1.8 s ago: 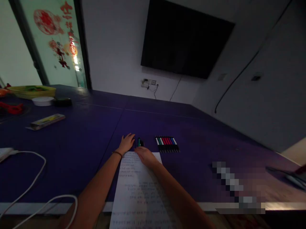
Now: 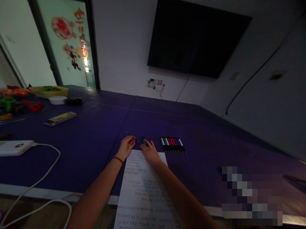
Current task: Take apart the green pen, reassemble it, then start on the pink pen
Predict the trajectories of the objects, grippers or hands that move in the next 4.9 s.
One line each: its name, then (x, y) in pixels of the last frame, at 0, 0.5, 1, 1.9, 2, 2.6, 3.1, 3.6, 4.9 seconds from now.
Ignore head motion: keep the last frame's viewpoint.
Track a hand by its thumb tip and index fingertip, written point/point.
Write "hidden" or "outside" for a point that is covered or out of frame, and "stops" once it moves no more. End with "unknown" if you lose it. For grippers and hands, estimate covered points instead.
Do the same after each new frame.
green pen barrel: (144, 141) (144, 141) (144, 141) (144, 141) (144, 141) (144, 141) (144, 141) (144, 141) (138, 139)
thin ink refill: (131, 136) (132, 136) (132, 136) (134, 138) (135, 137) (139, 139) (140, 140) (143, 141) (145, 151)
left hand: (132, 137)/(132, 138) (133, 137)/(133, 138) (134, 137)/(133, 138) (138, 139)/(137, 139) (138, 139)/(137, 139) (140, 140)/(138, 140) (141, 141)/(141, 141) (145, 146)/(146, 144) (139, 140)/(139, 138)
right hand: (142, 151)/(139, 147) (147, 151)/(140, 149) (145, 150)/(141, 145) (145, 153)/(142, 153) (145, 153)/(143, 153) (149, 145)/(150, 143) (149, 145)/(149, 144) (146, 148)/(145, 147) (148, 149)/(146, 145)

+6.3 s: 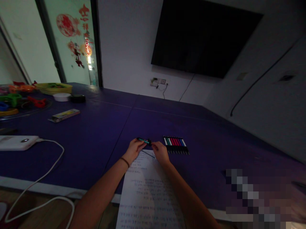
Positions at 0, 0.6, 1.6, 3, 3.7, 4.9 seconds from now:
thin ink refill: (148, 153) (148, 153) (147, 153) (150, 144) hidden hidden
left hand: (144, 142)/(142, 141) (146, 144)/(145, 141) (138, 138)/(138, 137) (144, 141)/(143, 139) (148, 144)/(149, 144) (139, 138)/(140, 138)
right hand: (153, 146)/(150, 145) (152, 145)/(153, 143) (148, 155)/(146, 154) (153, 145)/(150, 146) (152, 146)/(152, 144) (157, 142)/(154, 141)

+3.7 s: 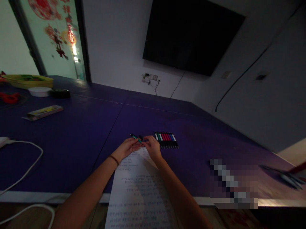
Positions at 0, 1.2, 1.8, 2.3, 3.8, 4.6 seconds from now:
green pen barrel: (137, 138) (130, 135) (126, 134) (126, 134) (129, 136) (130, 136)
left hand: (139, 140)/(140, 141) (130, 134)/(131, 135) (126, 134)/(127, 135) (126, 134)/(127, 135) (130, 136)/(131, 137) (131, 136)/(132, 137)
right hand: (143, 142)/(143, 140) (148, 138)/(145, 137) (141, 145)/(138, 143) (140, 147)/(138, 146) (149, 139)/(146, 138) (146, 141)/(143, 139)

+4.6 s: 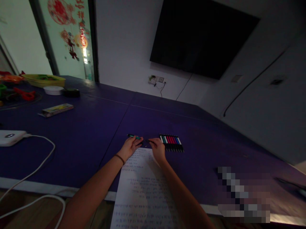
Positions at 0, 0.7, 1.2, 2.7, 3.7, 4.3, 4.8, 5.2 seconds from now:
black pen grip section: (150, 141) (147, 141) (147, 141) (153, 139) (147, 140) (147, 141) (144, 136) (144, 137)
right hand: (151, 142)/(148, 141) (149, 142)/(149, 141) (149, 141)/(148, 142) (156, 141)/(154, 139) (150, 142)/(149, 141) (149, 141)/(148, 141) (147, 147)/(143, 148) (150, 142)/(150, 141)

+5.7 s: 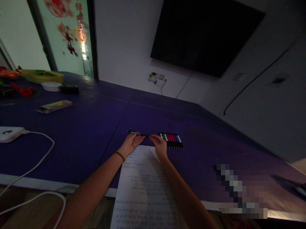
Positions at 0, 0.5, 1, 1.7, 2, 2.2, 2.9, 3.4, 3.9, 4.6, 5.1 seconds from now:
right hand: (151, 138)/(151, 137) (151, 139)/(151, 137) (153, 137)/(151, 138) (151, 138)/(152, 138) (152, 137)/(151, 141) (151, 138)/(151, 139) (152, 137)/(151, 142) (152, 137)/(150, 140) (150, 139)/(150, 139) (151, 138)/(149, 143) (150, 140)/(149, 143)

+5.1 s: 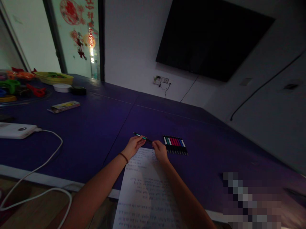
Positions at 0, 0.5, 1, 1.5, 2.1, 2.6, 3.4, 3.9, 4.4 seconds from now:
green pen barrel: (141, 136) (141, 135) (141, 135) (142, 134) (146, 135) (152, 144) stops
black pen grip section: (150, 141) (150, 141) (149, 142) (147, 144) (147, 147) (147, 154) (151, 154) stops
small silver pen tip: hidden hidden hidden hidden (148, 152) (144, 160) (151, 160) stops
left hand: (143, 137)/(143, 137) (143, 136)/(144, 136) (144, 135)/(143, 138) (145, 136)/(145, 138) (148, 139)/(149, 139) (154, 148)/(155, 150) (145, 137)/(156, 149) (151, 151)/(153, 148) (152, 151)/(151, 146)
right hand: (153, 143)/(152, 146) (152, 143)/(151, 142) (151, 144)/(152, 151) (146, 148)/(150, 154) (147, 146)/(146, 155) (154, 142)/(154, 141) (161, 139)/(152, 140) stops

